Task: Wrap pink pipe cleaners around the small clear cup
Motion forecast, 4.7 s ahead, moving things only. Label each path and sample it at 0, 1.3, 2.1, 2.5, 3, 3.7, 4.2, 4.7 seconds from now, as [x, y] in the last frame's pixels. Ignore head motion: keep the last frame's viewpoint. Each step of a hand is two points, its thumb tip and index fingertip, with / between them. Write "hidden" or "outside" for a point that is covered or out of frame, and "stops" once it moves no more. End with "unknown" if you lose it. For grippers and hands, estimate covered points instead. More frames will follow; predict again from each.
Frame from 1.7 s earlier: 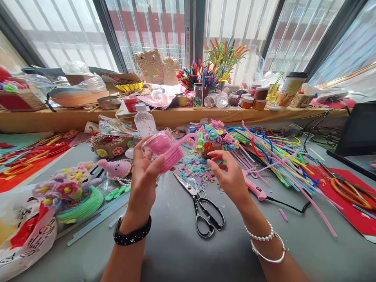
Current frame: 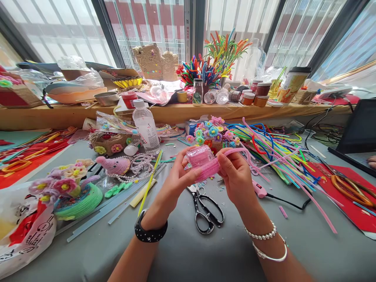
small clear cup wrapped in pink: [202, 161] [204, 152] [207, 150] [207, 151] [205, 154] [206, 156] [204, 156] [203, 157]
pink pipe cleaner: [236, 150] [236, 151] [233, 158] [231, 157] [232, 157] [236, 161] stops
left hand: [203, 168]/[198, 148] [201, 162]/[199, 159] [200, 162]/[196, 154] [199, 167]/[197, 158] [199, 168]/[199, 163] [204, 168]/[207, 167] [205, 169]/[210, 164] [205, 170]/[212, 165]
right hand: [219, 155]/[218, 158] [220, 154]/[219, 157] [203, 165]/[215, 137] [204, 166]/[213, 138] [215, 160]/[212, 140] [211, 166]/[213, 140] [211, 167]/[212, 140] [208, 167]/[209, 141]

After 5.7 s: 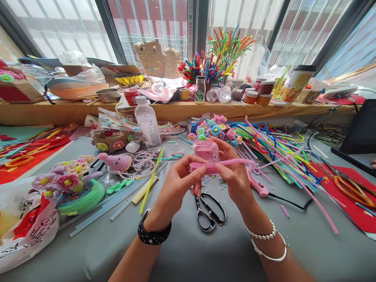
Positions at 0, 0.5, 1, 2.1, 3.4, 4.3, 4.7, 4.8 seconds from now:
small clear cup wrapped in pink: [206, 155] [206, 155] [205, 155] [206, 157] [161, 147] [159, 147] [166, 149] [168, 149]
pink pipe cleaner: [239, 161] [239, 160] [238, 160] hidden [191, 116] [187, 118] [198, 122] [201, 124]
large black-handled scissors: [200, 199] [200, 199] [200, 199] hidden [197, 193] [220, 195] [218, 194] [214, 191]
left hand: [209, 168]/[205, 168] [208, 168]/[204, 170] [209, 168]/[209, 169] [210, 166]/[197, 140] [160, 142]/[152, 138] [156, 142]/[150, 138] [167, 146]/[160, 136] [171, 148]/[163, 135]
right hand: [214, 166]/[212, 139] [213, 167]/[211, 140] [212, 167]/[211, 140] [217, 159]/[211, 140] [209, 214]/[209, 209] [226, 223]/[223, 216] [218, 228]/[218, 207] [215, 225]/[217, 206]

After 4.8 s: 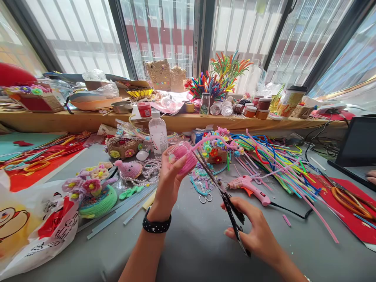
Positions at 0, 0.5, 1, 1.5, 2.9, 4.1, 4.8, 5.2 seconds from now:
small clear cup wrapped in pink: [183, 157] [190, 162] [190, 163] [190, 164] [189, 165] [188, 160] [188, 158] [195, 160]
pink pipe cleaner: [211, 137] [224, 151] [223, 151] [220, 153] [229, 148] [260, 147] [225, 183] [225, 183]
large black-handled scissors: [224, 196] [220, 188] [217, 187] [216, 186] [214, 179] [216, 179] [226, 178] [204, 199]
left hand: [187, 156]/[178, 145] [197, 162]/[187, 148] [197, 161]/[189, 150] [196, 160]/[189, 150] [195, 161]/[190, 150] [198, 163]/[186, 147] [196, 160]/[185, 147] [198, 162]/[190, 149]
right hand: [223, 229]/[224, 211] [217, 219]/[223, 202] [214, 213]/[223, 208] [214, 214]/[221, 203] [213, 210]/[221, 202] [215, 211]/[226, 205] [219, 196]/[224, 198] [210, 213]/[213, 215]

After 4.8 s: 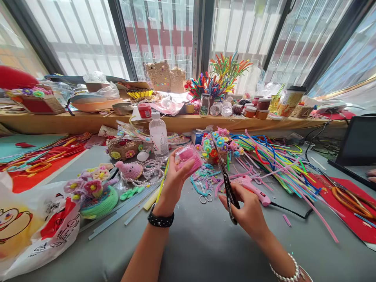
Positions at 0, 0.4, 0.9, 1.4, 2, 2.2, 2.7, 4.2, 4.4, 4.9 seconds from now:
small clear cup wrapped in pink: [189, 159] [195, 160] [196, 166] [205, 170] [195, 164] [195, 164] [195, 164] [194, 164] [192, 162] [195, 163]
pink pipe cleaner: [226, 180] [226, 180] [226, 180] [226, 180] [226, 180] [226, 180] [226, 180] [235, 175] [230, 168] hidden
large black-handled scissors: [226, 178] [205, 199] [202, 201] stops
left hand: [196, 160]/[185, 148] [198, 163]/[191, 150] [200, 162]/[195, 154] [215, 173]/[209, 163] [202, 159]/[200, 156] [201, 158]/[200, 156] [200, 157]/[199, 155] [199, 158]/[197, 154] [195, 156]/[195, 154] [199, 158]/[198, 154]
right hand: [219, 197]/[224, 198] [210, 213]/[214, 215] [218, 160]/[211, 161] [213, 164]/[213, 171] [222, 171]/[219, 173] [227, 175]/[220, 178] [231, 176]/[226, 177] [250, 166]/[249, 170] [248, 159]/[249, 164] [255, 163]/[252, 162]

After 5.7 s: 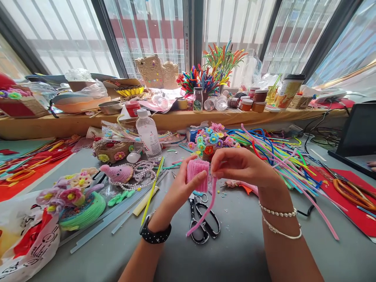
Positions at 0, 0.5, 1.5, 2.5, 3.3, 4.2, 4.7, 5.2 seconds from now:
small clear cup wrapped in pink: [199, 174] [194, 170] [194, 168] [188, 167] [194, 170] [195, 170] [198, 173] [201, 174]
pink pipe cleaner: [209, 208] [206, 205] [208, 202] [215, 217] [198, 205] [197, 228] [191, 231] [194, 234]
left hand: [205, 171]/[199, 157] [193, 164]/[190, 152] [199, 166]/[193, 155] [196, 165]/[185, 149] [200, 168]/[194, 154] [211, 175]/[194, 155] [212, 176]/[198, 159] [214, 176]/[201, 160]
right hand: [216, 177]/[215, 173] [211, 176]/[208, 159] [206, 162]/[208, 161] [250, 180]/[247, 179] [205, 163]/[209, 167] [201, 161]/[204, 160] [205, 164]/[205, 164] [206, 164]/[204, 164]

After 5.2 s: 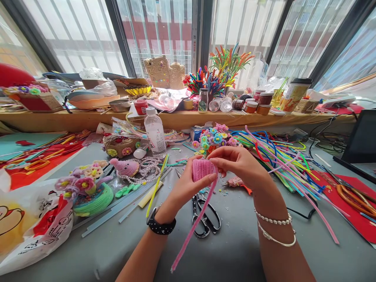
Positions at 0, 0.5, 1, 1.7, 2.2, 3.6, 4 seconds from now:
pink pipe cleaner: [197, 222] [207, 212] [211, 214] [210, 217] [210, 212] [206, 219] [207, 218]
left hand: [217, 173]/[204, 158] [219, 179]/[204, 157] [220, 177]/[203, 157] [217, 173]/[200, 156] [216, 174]/[197, 154] [218, 177]/[200, 154] [218, 177]/[201, 154]
right hand: [209, 161]/[208, 161] [209, 161]/[209, 160] [208, 159]/[206, 159] [203, 155]/[200, 154] [209, 162]/[205, 154] [206, 165]/[209, 170] [206, 160]/[209, 168]

